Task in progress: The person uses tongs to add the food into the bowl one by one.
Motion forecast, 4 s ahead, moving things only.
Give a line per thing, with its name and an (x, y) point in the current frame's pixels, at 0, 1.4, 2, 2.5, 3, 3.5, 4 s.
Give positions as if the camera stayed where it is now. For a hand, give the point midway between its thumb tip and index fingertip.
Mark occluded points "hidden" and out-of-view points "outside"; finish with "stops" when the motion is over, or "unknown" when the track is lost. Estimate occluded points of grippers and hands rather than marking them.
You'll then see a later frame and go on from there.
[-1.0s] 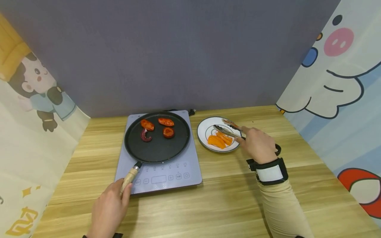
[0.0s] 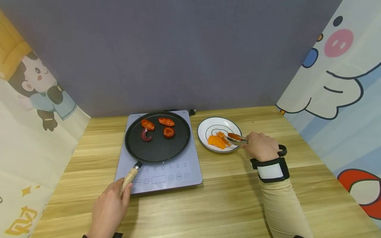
metal tongs with black handles: (243, 140) (238, 136) (237, 136) (235, 134) (234, 130) (232, 125) (219, 125)
narrow ridged orange food strip: (224, 139) (222, 133) (222, 132) (220, 130) (220, 122) (214, 111) (199, 111)
right hand: (247, 147) (241, 140) (240, 139) (237, 135) (237, 130) (234, 123) (223, 125)

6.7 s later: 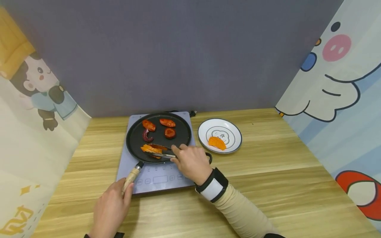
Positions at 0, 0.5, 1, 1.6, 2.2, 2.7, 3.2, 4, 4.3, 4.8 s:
metal tongs with black handles: (170, 154) (170, 156) (171, 156) (172, 156) (172, 157) (171, 157) (174, 155) (181, 152) (184, 152) (190, 147)
right hand: (172, 154) (173, 155) (175, 155) (176, 154) (174, 153) (176, 158) (176, 153) (183, 149) (186, 151) (196, 148)

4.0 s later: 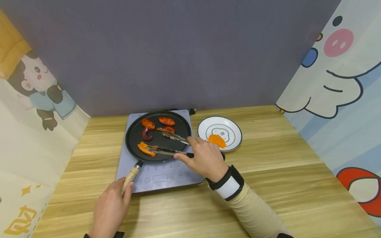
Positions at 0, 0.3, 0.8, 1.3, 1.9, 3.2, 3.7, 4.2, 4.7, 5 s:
metal tongs with black handles: (181, 151) (183, 151) (190, 146) (204, 138) (222, 134) (232, 138) (232, 139) (229, 139) (227, 135) (227, 136)
wide orange pumpkin slice: (217, 140) (217, 140) (217, 140) (217, 140) (217, 140) (217, 140) (215, 143) (213, 141) (210, 135) (209, 135)
right hand: (182, 148) (186, 150) (195, 146) (208, 142) (223, 136) (236, 145) (236, 147) (234, 146) (231, 142) (231, 143)

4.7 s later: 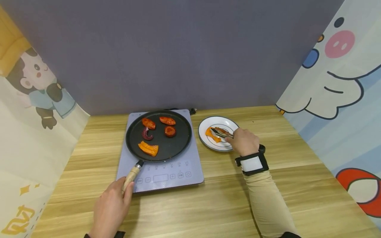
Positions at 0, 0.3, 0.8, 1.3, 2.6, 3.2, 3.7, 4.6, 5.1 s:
metal tongs with black handles: (228, 136) (227, 136) (227, 137) (226, 135) (222, 127) (210, 128) (199, 136) (196, 142) (196, 145)
wide orange pumpkin slice: (213, 136) (211, 136) (211, 135) (210, 132) (200, 117) (184, 118) (173, 130) (171, 144) (171, 143)
right hand: (232, 143) (232, 143) (231, 144) (229, 141) (223, 129) (211, 129) (201, 138) (196, 146) (196, 147)

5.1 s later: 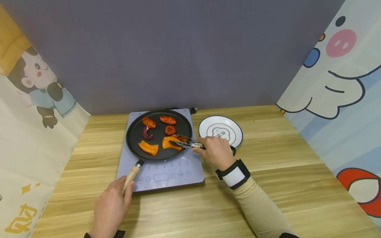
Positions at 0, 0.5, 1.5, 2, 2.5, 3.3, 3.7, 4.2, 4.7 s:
metal tongs with black handles: (196, 144) (194, 145) (193, 144) (192, 144) (198, 142) (206, 138) (213, 136) (224, 138) (228, 139)
right hand: (196, 147) (196, 146) (195, 143) (195, 146) (201, 146) (209, 140) (217, 139) (230, 141) (233, 144)

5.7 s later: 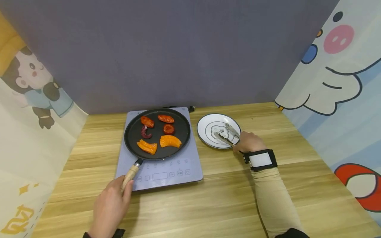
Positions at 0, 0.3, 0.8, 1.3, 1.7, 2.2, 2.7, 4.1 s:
metal tongs with black handles: (236, 141) (239, 140) (239, 140) (239, 140) (240, 140) (240, 141) (248, 142) (248, 142)
right hand: (241, 147) (245, 146) (246, 146) (246, 146) (245, 146) (243, 140) (239, 133) (213, 132)

